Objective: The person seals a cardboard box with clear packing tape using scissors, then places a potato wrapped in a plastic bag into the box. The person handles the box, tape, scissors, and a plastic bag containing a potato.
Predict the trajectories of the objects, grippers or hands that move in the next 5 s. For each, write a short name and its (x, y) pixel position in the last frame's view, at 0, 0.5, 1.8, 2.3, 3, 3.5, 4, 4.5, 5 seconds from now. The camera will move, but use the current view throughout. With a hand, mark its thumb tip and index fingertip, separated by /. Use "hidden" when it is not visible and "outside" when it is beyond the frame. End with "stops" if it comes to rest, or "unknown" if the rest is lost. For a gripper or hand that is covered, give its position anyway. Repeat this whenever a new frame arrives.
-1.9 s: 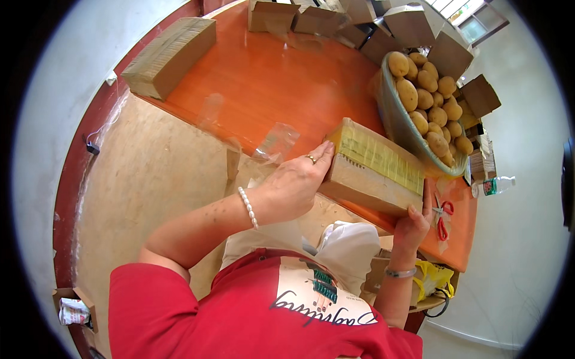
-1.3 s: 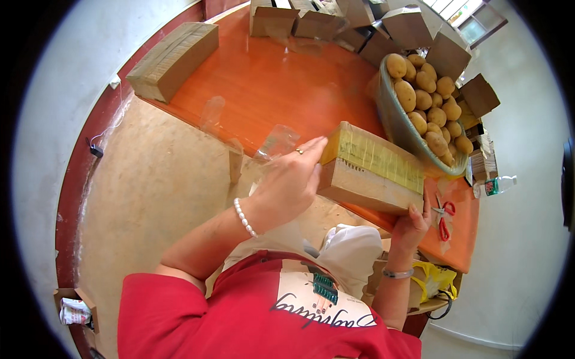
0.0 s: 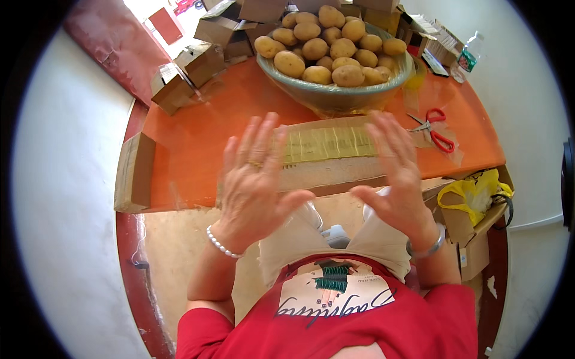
left hand: (312, 191)/(276, 131) (315, 210)/(295, 147) (308, 219)/(312, 160) (304, 210)/(308, 160) (294, 195)/(289, 160) (292, 191)/(285, 153) (263, 154)/(258, 137) (281, 160)/(272, 148) (325, 190)/(309, 141)
right hand: (351, 185)/(372, 127) (344, 190)/(334, 147) (357, 189)/(338, 159) (357, 187)/(347, 156) (364, 191)/(373, 151) (359, 178)/(376, 131) (373, 163)/(389, 123) (372, 161)/(376, 138) (380, 160)/(392, 128)

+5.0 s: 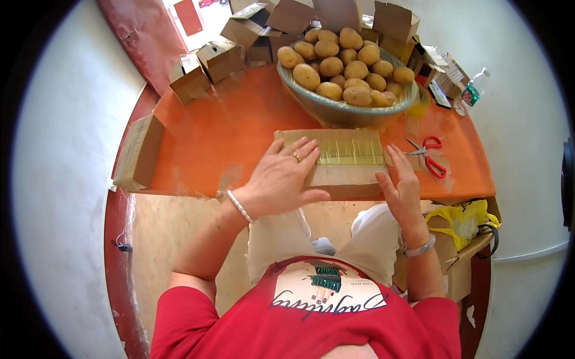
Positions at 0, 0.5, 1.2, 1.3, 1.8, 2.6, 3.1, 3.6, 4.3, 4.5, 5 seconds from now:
cardboard box with yellow tape: (331, 162) (323, 165) (305, 168) (304, 173) (299, 180) (307, 176) (305, 176) (348, 182) (393, 188) (389, 200) (357, 204)
cardboard box with clear tape: (138, 153) (138, 153) (138, 153) (138, 153) (138, 153) (149, 148) (178, 133) (172, 134) stops
left hand: (323, 195)/(315, 148) (318, 185)/(315, 150) (304, 169)/(292, 134) (298, 156)/(285, 127) (293, 153)/(284, 125) (150, 159)/(131, 144) (181, 148)/(159, 130) (284, 175)/(279, 145) (255, 143)/(265, 154) (217, 155)/(247, 147) (228, 188)/(252, 170)
right hand: (376, 175)/(391, 148) (334, 189)/(322, 138) (335, 192)/(324, 139) (332, 197)/(321, 141) (335, 204)/(318, 152) (340, 200)/(325, 148) (338, 203)/(320, 154) (371, 165)/(374, 131) (348, 215)/(379, 181) (347, 244)/(355, 221) (317, 260)/(369, 183)

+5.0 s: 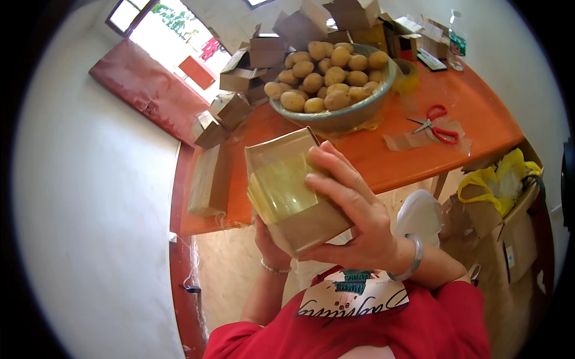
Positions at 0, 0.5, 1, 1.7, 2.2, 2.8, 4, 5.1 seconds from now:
cardboard box with yellow tape: (295, 193) (221, 226) (168, 202) (183, 174) (183, 202) stops
cardboard box with clear tape: (209, 180) (209, 180) (209, 180) (209, 180) (217, 184) (208, 193) stops
empty cardboard box with loose flaps: (208, 131) (208, 131) (208, 131) (208, 131) (208, 131) (208, 131) (190, 129) (347, 196)
left hand: (257, 212)/(276, 193) (220, 273)/(230, 249) (160, 219)/(167, 216) (198, 171)/(185, 160) (218, 157)/(209, 148) (210, 170)/(200, 160) (166, 139)/(167, 138) (267, 182)/(269, 175)
right hand: (305, 249)/(315, 175) (245, 246)/(235, 152) (295, 231)/(290, 219) (321, 229)/(316, 222) (339, 230)/(337, 224) (348, 233)/(346, 228) (393, 182)/(390, 172) (442, 138)/(443, 125)

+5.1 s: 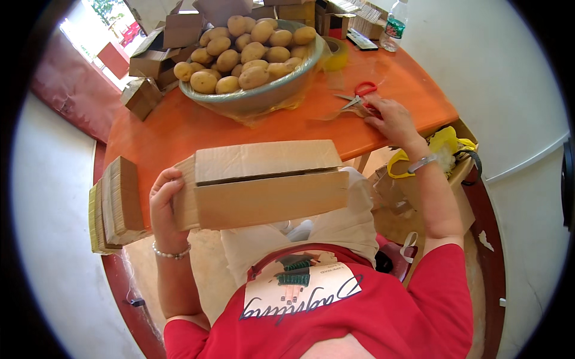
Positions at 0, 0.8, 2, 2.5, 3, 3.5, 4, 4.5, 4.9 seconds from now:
empty cardboard box with loose flaps: (268, 184) (299, 159) (286, 143) (282, 142) (287, 149) (281, 153) (282, 152) (276, 145) (275, 146)
red-handled scissors: (359, 98) (427, 97) (418, 101) stops
left hand: (177, 180)/(178, 171) (204, 151)/(206, 141) (209, 141)/(210, 128) (209, 147)/(199, 132) (255, 192)/(244, 157) (245, 192)/(244, 190) (269, 211)/(255, 178) (264, 191)/(245, 187) (266, 191)/(249, 189)
right hand: (369, 115)/(370, 102) (404, 103)/(395, 93) (344, 112)/(342, 101) (336, 119)/(328, 89) (333, 104)/(327, 91) (337, 131)/(320, 107) (316, 86)/(317, 88) (303, 78)/(307, 82) (329, 130)/(320, 129)

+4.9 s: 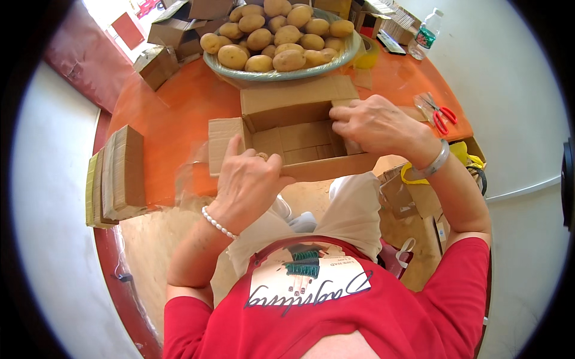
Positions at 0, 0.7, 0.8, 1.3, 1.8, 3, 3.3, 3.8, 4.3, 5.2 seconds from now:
empty cardboard box with loose flaps: (301, 135) (304, 135) (306, 137) (301, 119) (302, 114) (306, 128) stops
clear plastic bag: hidden hidden hidden hidden (464, 171) (459, 168) (474, 173) (393, 211) (354, 236) (337, 242)
left hand: (286, 179)/(268, 175) (290, 180)/(273, 176) (292, 181)/(276, 178) (285, 155)/(271, 149) (272, 153)/(268, 129) (319, 218)/(330, 217) (332, 227)/(341, 222) (351, 216)/(373, 191) (321, 205)/(315, 216) (291, 214)/(299, 209)
right hand: (359, 127)/(349, 124) (349, 99)/(353, 88) (344, 103)/(346, 90) (352, 84)/(356, 70) (382, 151)/(391, 129) (463, 171)/(463, 168) (482, 172)/(479, 170) (390, 191)/(377, 184) (385, 211)/(395, 178) (389, 185)/(378, 175)

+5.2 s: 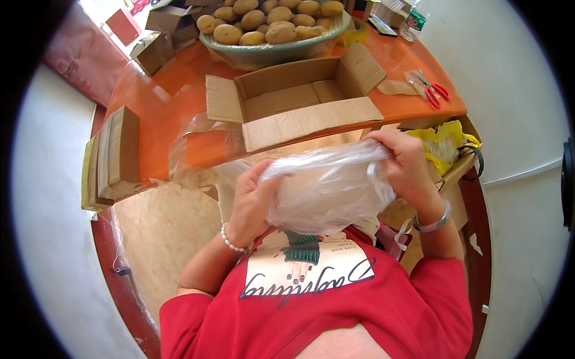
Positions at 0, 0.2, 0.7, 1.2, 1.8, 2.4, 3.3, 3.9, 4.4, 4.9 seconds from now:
clear plastic bag: (328, 187) (338, 190) (320, 172) (316, 177) (321, 178) (318, 177) (343, 181) (346, 185) (339, 193) (328, 204)
potato: hidden hidden outside outside outside (281, 6) (338, 170) (335, 162) (320, 165) (313, 170)
left hand: (284, 178)/(292, 175) (298, 199)/(304, 191) (291, 168)/(303, 168) (281, 175)/(285, 162) (307, 190)/(305, 188) (306, 190)/(304, 185) (319, 200)/(326, 187) (326, 199)/(333, 192) (324, 184)/(321, 148) (307, 187)/(316, 158)
right hand: (382, 148)/(369, 137) (385, 151)/(371, 131) (317, 219)/(313, 190) (371, 225)/(351, 190) (301, 10)/(303, 2) (277, 15)/(286, 2) (339, 181)/(334, 176) (326, 178)/(342, 150) (324, 181)/(331, 153) (345, 190)/(343, 171)

